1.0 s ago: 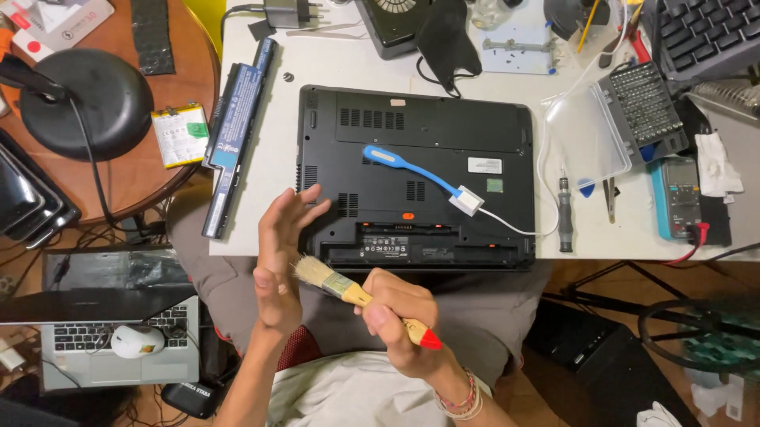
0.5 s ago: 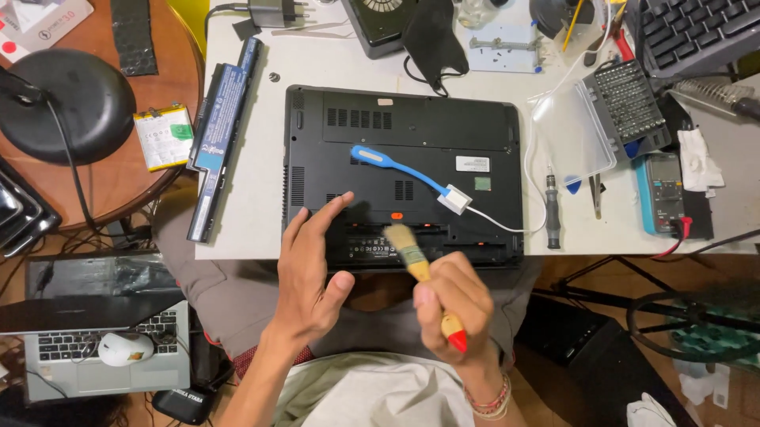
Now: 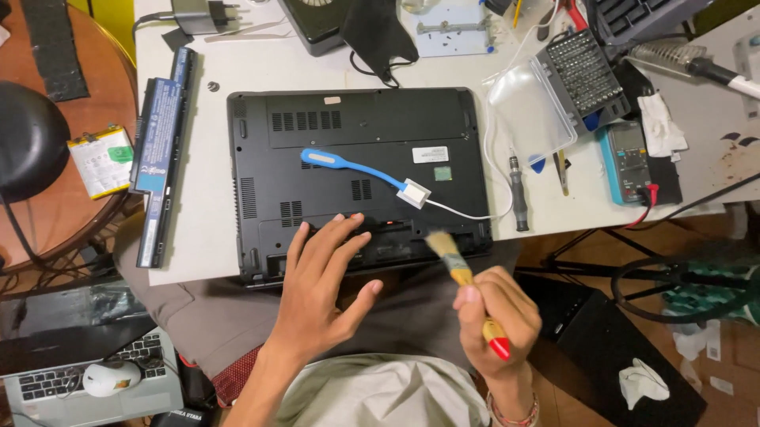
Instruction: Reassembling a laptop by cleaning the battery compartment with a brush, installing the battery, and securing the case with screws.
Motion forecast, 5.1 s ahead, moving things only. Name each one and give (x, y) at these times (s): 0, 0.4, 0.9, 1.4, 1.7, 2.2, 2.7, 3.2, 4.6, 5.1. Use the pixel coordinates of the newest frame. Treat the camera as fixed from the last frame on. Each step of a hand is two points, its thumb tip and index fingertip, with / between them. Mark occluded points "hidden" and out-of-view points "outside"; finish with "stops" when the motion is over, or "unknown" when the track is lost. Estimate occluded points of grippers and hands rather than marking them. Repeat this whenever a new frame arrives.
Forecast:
wooden paintbrush with red tip: (465, 285) (473, 280) (513, 274) (547, 229) (544, 211) stops
blue flexible USB LED lamp: (365, 171) (365, 171) (365, 171) (365, 171) (365, 171) (365, 171) (390, 202) (384, 284) (365, 193) (365, 193)
long black laptop battery: (163, 155) (163, 155) (163, 155) (163, 155) (163, 155) (163, 155) (163, 155) (163, 155) (169, 144) (209, 192)
left hand: (376, 280)/(368, 240) (398, 284)/(391, 235) (454, 260)/(463, 228) (538, 255)/(550, 233) (539, 252)/(523, 253) (409, 239)/(415, 234) (330, 253)/(334, 246) (402, 290)/(423, 277) (173, 235)/(147, 212) (198, 286)/(170, 259)
right hand: (472, 284)/(462, 305) (474, 267)/(483, 307) (558, 302)/(541, 278) (569, 253)/(573, 240) (559, 234)/(557, 208) (465, 222)/(472, 203) (457, 209)/(448, 202) (444, 299)/(456, 303) (204, 219)/(190, 206) (222, 190)/(249, 131)

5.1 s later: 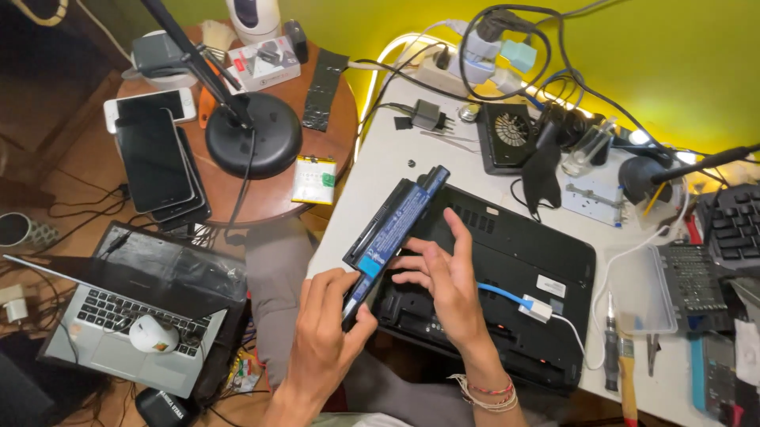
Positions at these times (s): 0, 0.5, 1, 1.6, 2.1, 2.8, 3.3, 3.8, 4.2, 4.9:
long black laptop battery: (393, 237) (527, 369) (530, 416) (482, 368) (476, 355) (473, 342) (472, 340) (494, 340) stops
left hand: (361, 305)/(356, 276) (404, 337)/(443, 331) outside/(529, 407) (464, 379)/(453, 354) (420, 352)/(413, 316) (415, 342)/(412, 324) (408, 339)/(406, 317) (415, 334)/(421, 313) (476, 361)/(485, 327) (463, 359)/(478, 318)
right hand: (430, 248)/(448, 210) (615, 385)/(551, 332) (591, 392)/(553, 349) (514, 418)/(511, 369) (510, 402)/(514, 347) (513, 374)/(521, 340) (515, 371)/(521, 336) (564, 381)/(575, 359) (525, 369)/(534, 350) (456, 372)/(501, 330)

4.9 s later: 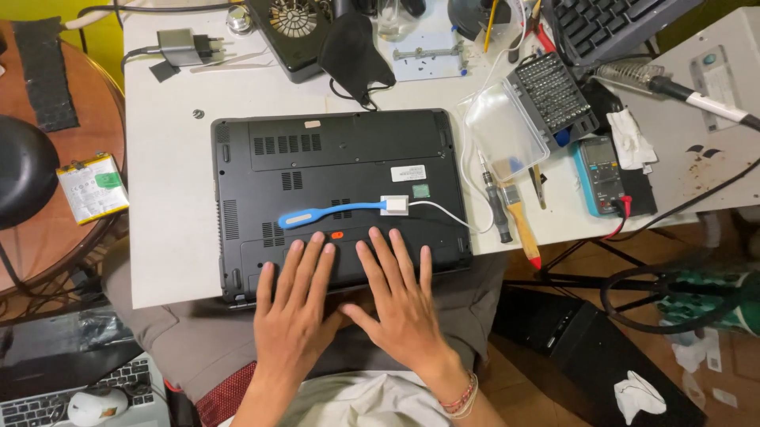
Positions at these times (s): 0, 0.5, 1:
right hand: (344, 305)/(360, 245) (355, 299)/(387, 241) (423, 267)/(420, 254)

